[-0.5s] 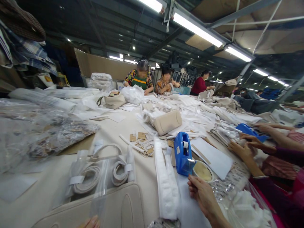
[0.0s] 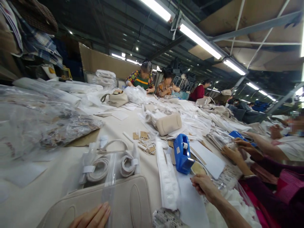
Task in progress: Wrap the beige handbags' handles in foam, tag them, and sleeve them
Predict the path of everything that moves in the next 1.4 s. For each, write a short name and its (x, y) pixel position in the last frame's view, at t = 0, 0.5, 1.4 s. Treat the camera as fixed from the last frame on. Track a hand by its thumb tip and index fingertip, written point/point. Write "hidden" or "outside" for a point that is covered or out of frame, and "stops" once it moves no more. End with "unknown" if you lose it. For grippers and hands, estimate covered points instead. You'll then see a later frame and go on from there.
beige handbag with coiled straps: hidden (106, 212) (112, 201)

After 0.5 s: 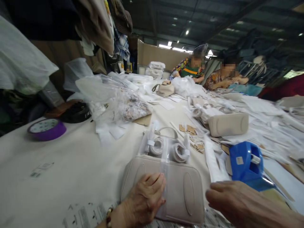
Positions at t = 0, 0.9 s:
beige handbag with coiled straps: (164, 181) (167, 174)

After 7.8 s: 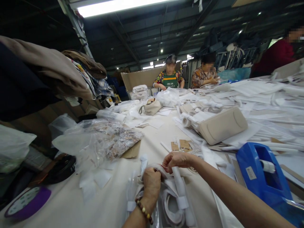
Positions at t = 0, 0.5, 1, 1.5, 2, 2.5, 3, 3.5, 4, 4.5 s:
beige handbag with coiled straps: (161, 210) (161, 213) (158, 225) outside outside outside outside outside outside outside
brown paper hang tag: hidden hidden hidden hidden (168, 188) (167, 185) (161, 169) (156, 179) hidden hidden
left hand: (159, 173)/(163, 173) (160, 173)/(162, 178) (155, 176)/(156, 176) (159, 177)/(158, 185) (149, 192)/(152, 193) (141, 190)/(146, 187) (147, 191)/(148, 180) (146, 190)/(148, 177) (155, 187)/(155, 181) (153, 188)/(153, 197)
right hand: (167, 171)/(164, 170) (162, 167)/(166, 167) (163, 165)/(162, 164) (160, 180)/(159, 175) (161, 185)/(159, 172) (161, 186)/(160, 168) (160, 171)/(159, 172) (153, 180)/(154, 185) (154, 184)/(155, 187) (154, 186)/(153, 181)

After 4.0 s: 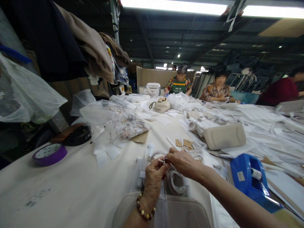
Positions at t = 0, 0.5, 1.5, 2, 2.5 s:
beige handbag with coiled straps: (165, 201) (164, 201) (165, 197) (161, 192) (166, 199)
brown paper hang tag: hidden hidden (180, 177) (179, 139) (186, 142)
left hand: (171, 162)/(169, 159) (165, 164)/(167, 170) (175, 187)/(182, 193) (166, 156)/(168, 155) (162, 154)/(166, 152)
right hand: (167, 162)/(166, 165) (167, 163)/(166, 160) (177, 165)/(169, 164) (177, 142)/(176, 147) (180, 148)/(181, 145)

